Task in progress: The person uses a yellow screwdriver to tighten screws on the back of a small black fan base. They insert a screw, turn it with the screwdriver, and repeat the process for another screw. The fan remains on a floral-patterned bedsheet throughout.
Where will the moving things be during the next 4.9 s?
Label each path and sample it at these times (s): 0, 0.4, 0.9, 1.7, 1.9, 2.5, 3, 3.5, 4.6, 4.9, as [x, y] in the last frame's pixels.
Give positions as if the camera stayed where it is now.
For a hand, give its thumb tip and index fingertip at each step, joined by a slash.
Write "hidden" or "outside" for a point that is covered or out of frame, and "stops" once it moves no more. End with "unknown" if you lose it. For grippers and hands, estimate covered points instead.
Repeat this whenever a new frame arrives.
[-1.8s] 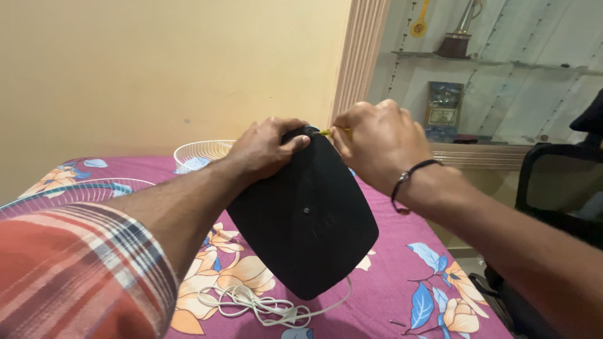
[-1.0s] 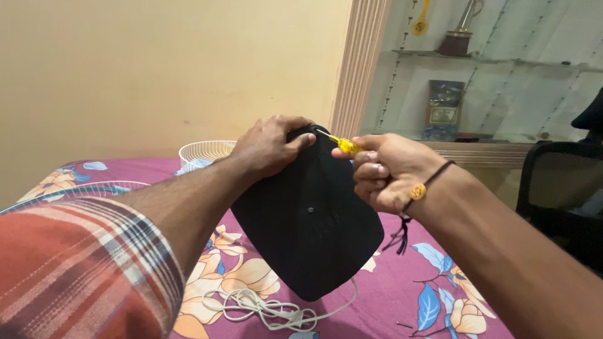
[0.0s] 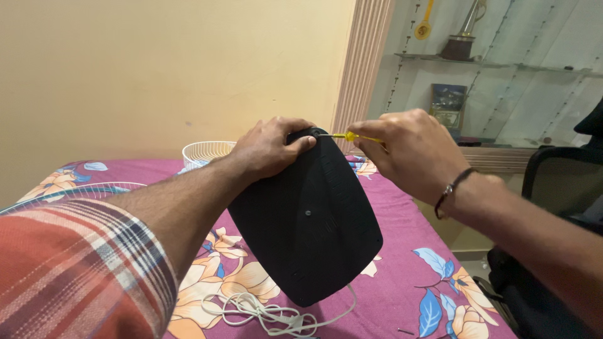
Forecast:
table fan with black base: [307, 213] [309, 215] [309, 216] [295, 209] [296, 209] [294, 211] [296, 211] [304, 209] [303, 205] [302, 204]
yellow screwdriver: [352, 137] [340, 134] [341, 147] [360, 143] [356, 143] [348, 140] [349, 142] [329, 133] [357, 132] [347, 131]
left hand: [313, 142]/[310, 131] [315, 144]/[313, 130] [317, 145]/[314, 131] [312, 141]/[311, 126] [309, 140]/[309, 124] [308, 142]/[307, 126] [307, 141]/[307, 125] [309, 139]/[306, 123] stops
right hand: [353, 139]/[350, 130] [347, 134]/[346, 130] [352, 146]/[345, 163] [358, 145]/[357, 132] [355, 147]/[353, 133] [347, 144]/[344, 133] [349, 142]/[346, 135] [336, 131]/[340, 132] [354, 136]/[351, 126] [345, 135]/[342, 123]

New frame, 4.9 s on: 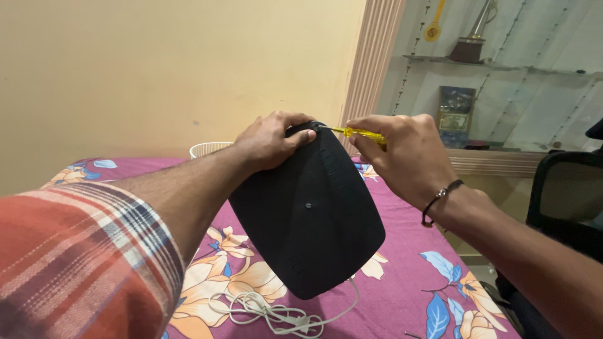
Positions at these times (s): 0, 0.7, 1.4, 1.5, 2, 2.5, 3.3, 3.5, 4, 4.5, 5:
yellow screwdriver: [354, 133] [337, 125] [337, 123] [344, 128] [360, 137] [355, 135] [333, 125] [339, 125] [343, 143] [358, 129] [348, 136]
right hand: [352, 136]/[349, 125] [342, 127]/[339, 121] [350, 113]/[356, 128] [353, 120]/[355, 138] [357, 142]/[355, 132] [354, 138]/[348, 125] [343, 126]/[343, 125] [341, 120]/[342, 115] [350, 135]/[347, 151] [359, 132]/[356, 120] [354, 144]/[347, 132]

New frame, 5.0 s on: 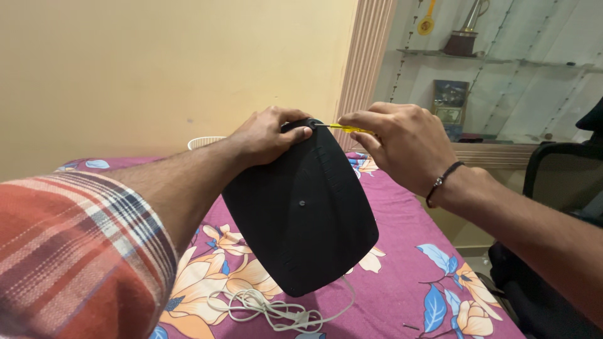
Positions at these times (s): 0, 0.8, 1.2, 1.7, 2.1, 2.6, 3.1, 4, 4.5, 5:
yellow screwdriver: [346, 128] [331, 119] [333, 120] [349, 134] [359, 124] [348, 132] [346, 126] [325, 124] [338, 131] [351, 118]
right hand: [352, 136]/[344, 124] [340, 123]/[331, 116] [341, 120]/[337, 114] [353, 125]/[351, 135] [365, 130]/[358, 118] [353, 141]/[340, 126] [354, 125]/[337, 121] [339, 119]/[327, 121] [342, 124]/[339, 135] [354, 128]/[350, 114]

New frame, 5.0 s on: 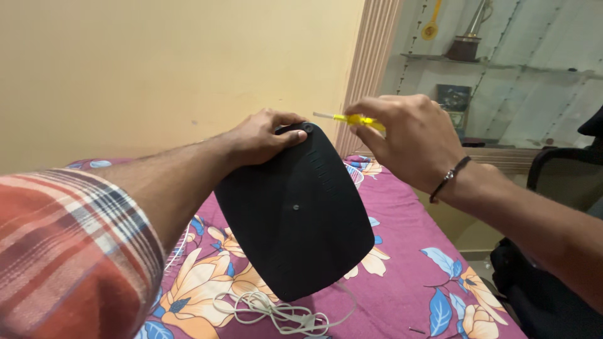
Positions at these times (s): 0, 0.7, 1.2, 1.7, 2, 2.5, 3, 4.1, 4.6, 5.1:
yellow screwdriver: [352, 120] [339, 128] [324, 128] [326, 129] [330, 132] [348, 133] [347, 127] [325, 124] [328, 131] [342, 139]
right hand: [355, 129]/[351, 115] [345, 130]/[333, 124] [339, 136]/[344, 131] [346, 131]/[341, 138] [340, 126]/[338, 143] [356, 142]/[359, 130] [350, 133]/[350, 121] [342, 130]/[342, 125] [340, 125]/[343, 123] [346, 129]/[342, 151]

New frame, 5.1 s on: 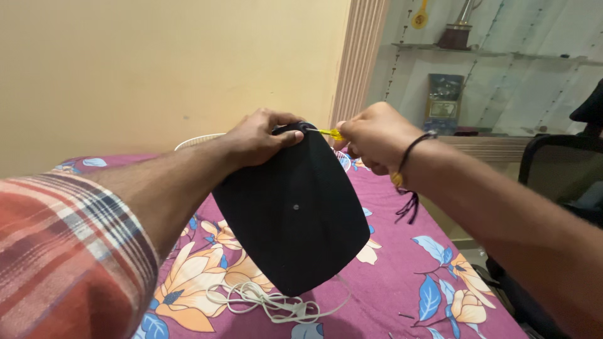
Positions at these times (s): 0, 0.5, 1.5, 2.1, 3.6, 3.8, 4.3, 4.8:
table fan with black base: [296, 206] [290, 204] [294, 202] [298, 203] [331, 272] [334, 280] [339, 282] [333, 281]
yellow screwdriver: [336, 134] [347, 119] [330, 114] [330, 122] [433, 211] [432, 229] [418, 274] [409, 313]
left hand: [301, 136]/[304, 125] [299, 133]/[303, 129] [306, 132]/[308, 123] [311, 134]/[314, 125] [366, 228]/[358, 209] [372, 239]/[365, 216] [357, 241]/[350, 198] [283, 220]/[263, 198]
right hand: [341, 124]/[337, 146] [355, 123]/[347, 111] [346, 113]/[337, 112] [340, 126]/[336, 117] [436, 225]/[425, 214] [441, 243]/[430, 234] [424, 289]/[421, 285] [412, 320]/[412, 318]

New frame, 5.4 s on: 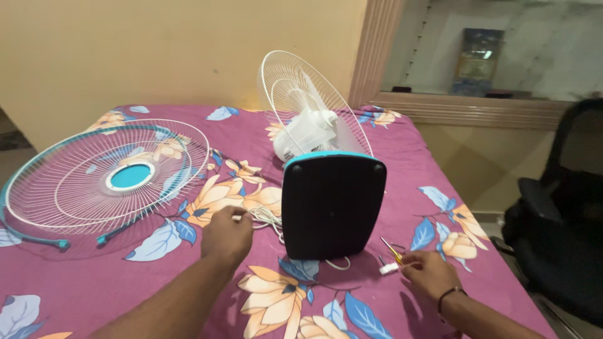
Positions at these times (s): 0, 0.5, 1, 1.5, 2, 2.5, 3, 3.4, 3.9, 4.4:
left hand: [248, 216]/[244, 215] [266, 258]/[268, 253] [307, 260]/[312, 254] [389, 245]/[388, 232] [346, 245]/[344, 239] [335, 245]/[338, 242] [390, 248]/[388, 239] [356, 248]/[353, 239] [318, 253]/[312, 244] [290, 256]/[283, 251]
right hand: [404, 271]/[404, 261] [432, 296]/[424, 286] [449, 285]/[441, 277] [458, 270]/[453, 263] [437, 271]/[435, 264] [463, 269]/[459, 258] [487, 286]/[484, 277] [447, 263]/[443, 255] [428, 260]/[426, 254] [421, 252]/[421, 255]

